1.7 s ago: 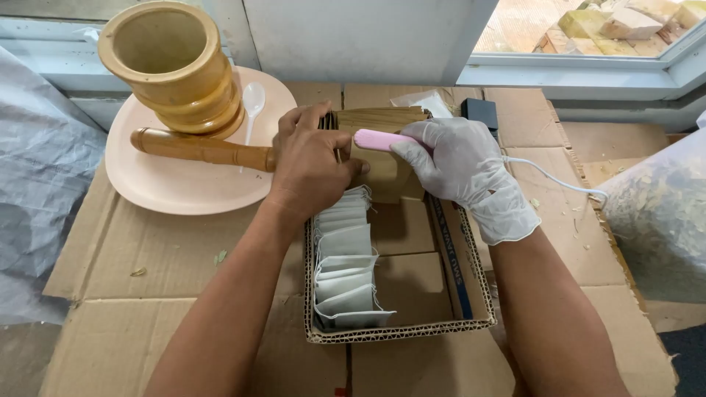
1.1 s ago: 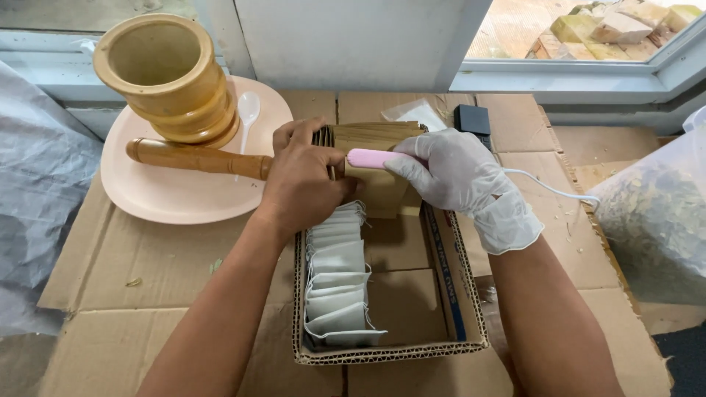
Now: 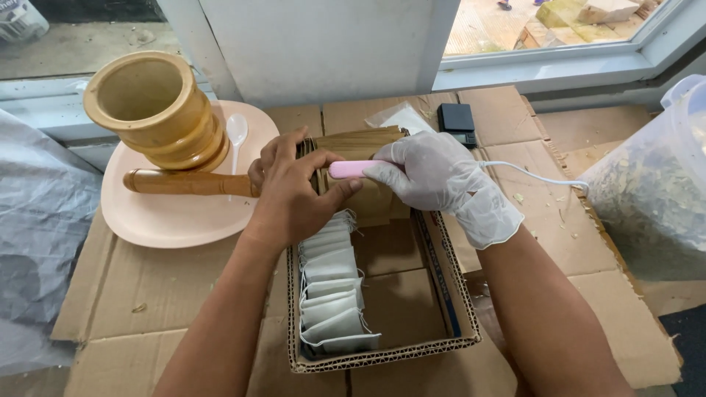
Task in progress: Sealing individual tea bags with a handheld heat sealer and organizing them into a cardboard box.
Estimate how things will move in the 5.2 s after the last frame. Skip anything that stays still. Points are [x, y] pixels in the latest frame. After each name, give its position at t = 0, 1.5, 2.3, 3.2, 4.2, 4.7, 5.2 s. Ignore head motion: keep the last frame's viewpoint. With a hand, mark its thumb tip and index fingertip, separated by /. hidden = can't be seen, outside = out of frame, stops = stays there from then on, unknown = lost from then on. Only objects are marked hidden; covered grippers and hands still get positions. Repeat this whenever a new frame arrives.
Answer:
pink handheld heat sealer: [379, 169] [377, 167] [373, 172] [378, 165] [404, 147] [406, 165] [401, 163]
brown paper pouch: [370, 200] [369, 202] [386, 209] [369, 208] [376, 197] stops
left hand: [360, 185]/[344, 169] [359, 185]/[340, 174] [374, 178]/[360, 171] [360, 199]/[336, 159] [351, 186]/[330, 180] [356, 195]/[343, 134] [354, 190]/[341, 134]
right hand: [371, 168]/[371, 173] [371, 170]/[371, 168] [370, 170]/[368, 168] [371, 168]/[369, 166] [388, 162]/[391, 135] [388, 192]/[387, 142] [380, 188]/[382, 134]

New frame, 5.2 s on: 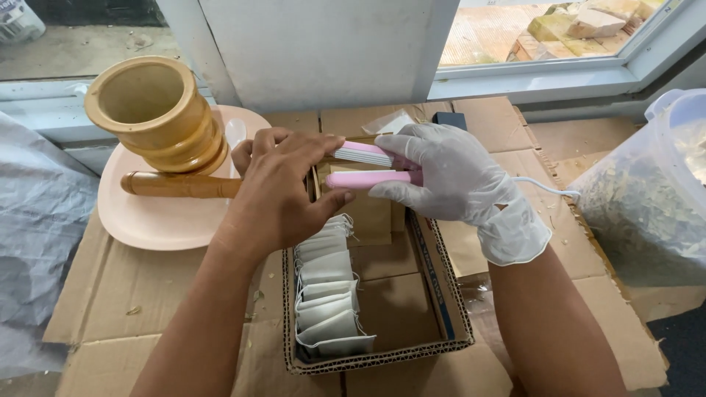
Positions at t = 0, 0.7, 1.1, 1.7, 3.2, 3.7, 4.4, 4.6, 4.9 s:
pink handheld heat sealer: [397, 169] [506, 163] [549, 191] [567, 190] [536, 226] stops
brown paper pouch: [368, 214] [368, 214] [368, 214] [368, 214] [362, 201] [359, 185] [366, 191] [367, 172] [368, 173]
left hand: [351, 194]/[340, 140] [438, 186]/[434, 126] [530, 216]/[520, 159] [544, 247]/[533, 199] [347, 195]/[338, 161] [348, 197]/[340, 152] [347, 185]/[339, 147] [344, 189]/[337, 160] [333, 177]/[337, 175]
right hand: [377, 193]/[379, 141] [469, 184]/[483, 137] [515, 206]/[548, 200] [527, 204]/[546, 204] [372, 225]/[361, 156] [385, 213]/[378, 147] [379, 173]/[367, 153] [383, 147]/[383, 124] [386, 148]/[391, 117]

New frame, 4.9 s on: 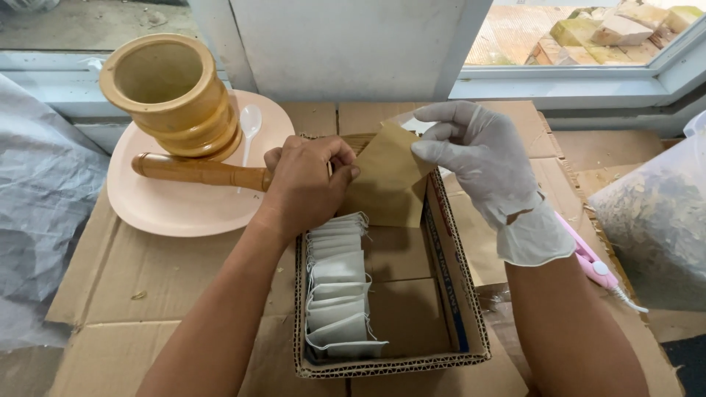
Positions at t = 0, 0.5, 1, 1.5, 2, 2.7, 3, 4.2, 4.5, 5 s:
brown paper pouch: [388, 172] [385, 191] [380, 191] [377, 190] [377, 191] [380, 194] [382, 199] [395, 198] stops
left hand: [351, 173]/[355, 171] [355, 157]/[372, 158] [366, 187]/[366, 163] [346, 183]/[352, 185] [351, 181]/[359, 176] [342, 212]/[361, 202] [341, 202]/[362, 198] [361, 217]/[365, 184] [361, 217]/[366, 176] [367, 219]/[370, 167]
right hand: [411, 147]/[417, 115] [398, 173]/[396, 140] [404, 200]/[411, 187] [409, 198]/[415, 185] [404, 195]/[410, 169] [399, 195]/[394, 181] [392, 203]/[392, 171] [379, 210]/[370, 168] [377, 213]/[370, 171] [379, 200]/[376, 163]

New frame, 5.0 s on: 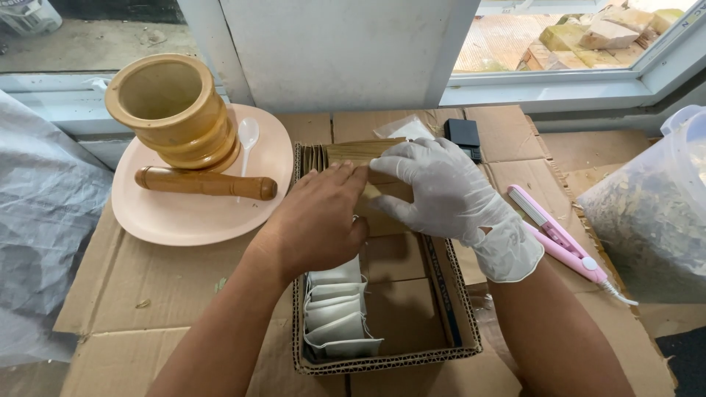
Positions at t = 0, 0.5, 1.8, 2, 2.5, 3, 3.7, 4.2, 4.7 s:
white tea bag with string: hidden hidden [361, 236] [364, 237] [361, 234] [377, 217] [384, 220] [379, 220] [391, 218]
left hand: [362, 222]/[364, 172] [382, 208]/[373, 201] [344, 228]/[344, 228] [347, 226]/[340, 240] [345, 217]/[337, 233] [361, 197]/[364, 205] [364, 213]/[364, 213] [362, 199]/[354, 212] [376, 201]/[373, 201]
right hand: [374, 204]/[370, 169] [405, 197]/[411, 188] [378, 245]/[370, 209] [378, 246]/[372, 209] [381, 247]/[375, 207] [389, 224]/[388, 165] [396, 215]/[391, 178] [399, 205]/[398, 179] [408, 200]/[405, 184]

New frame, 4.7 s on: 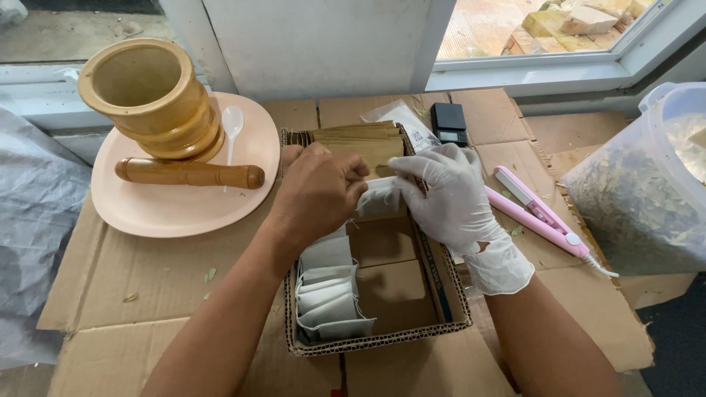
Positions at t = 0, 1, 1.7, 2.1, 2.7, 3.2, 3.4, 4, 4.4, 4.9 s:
left hand: [363, 183]/[360, 183] [363, 189]/[362, 147] [384, 240]/[338, 145] [371, 242]/[335, 149] [404, 230]/[368, 140] [392, 245]/[366, 155] [392, 244]/[365, 156] [380, 212]/[361, 150] [380, 220]/[359, 157] [380, 223]/[360, 161]
right hand: [396, 182]/[392, 166] [378, 204]/[376, 177] [370, 225]/[365, 164] [370, 243]/[362, 169] [379, 227]/[362, 172] [368, 230]/[356, 174] [369, 229]/[358, 174] [367, 220]/[359, 170] [365, 233]/[358, 177] [364, 235]/[355, 180]

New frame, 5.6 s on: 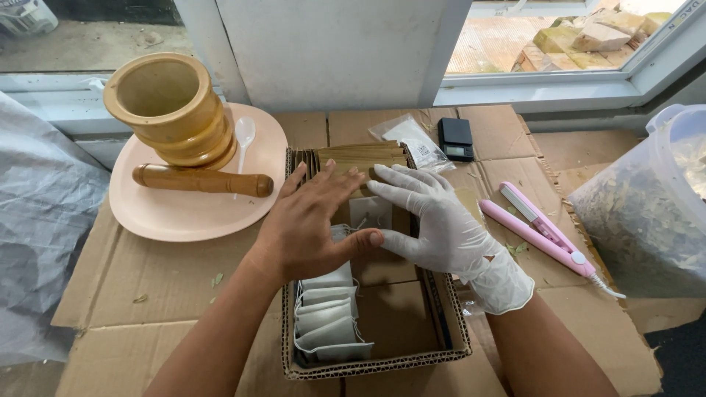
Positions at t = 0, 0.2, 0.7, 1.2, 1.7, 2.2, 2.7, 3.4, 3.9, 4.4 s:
pink handheld heat sealer: [538, 230] [538, 230] [538, 230] [538, 230] [538, 230] [560, 230] [545, 216] [530, 154] [423, 163] [412, 179]
left hand: [382, 236]/[364, 175] [386, 242]/[364, 175] [384, 234]/[364, 173] [422, 208]/[420, 179] [502, 206]/[490, 183] [540, 255]/[541, 205] [527, 250]/[538, 205] [458, 225]/[495, 149] [347, 185]/[330, 174] [353, 210]/[350, 207]
right hand: [373, 238]/[368, 184] [373, 240]/[367, 182] [381, 223]/[379, 179] [457, 199]/[454, 187] [527, 202]/[540, 190] [529, 234]/[546, 216] [529, 225]/[549, 215] [502, 179]/[504, 140] [402, 188]/[388, 144] [404, 202]/[395, 176]

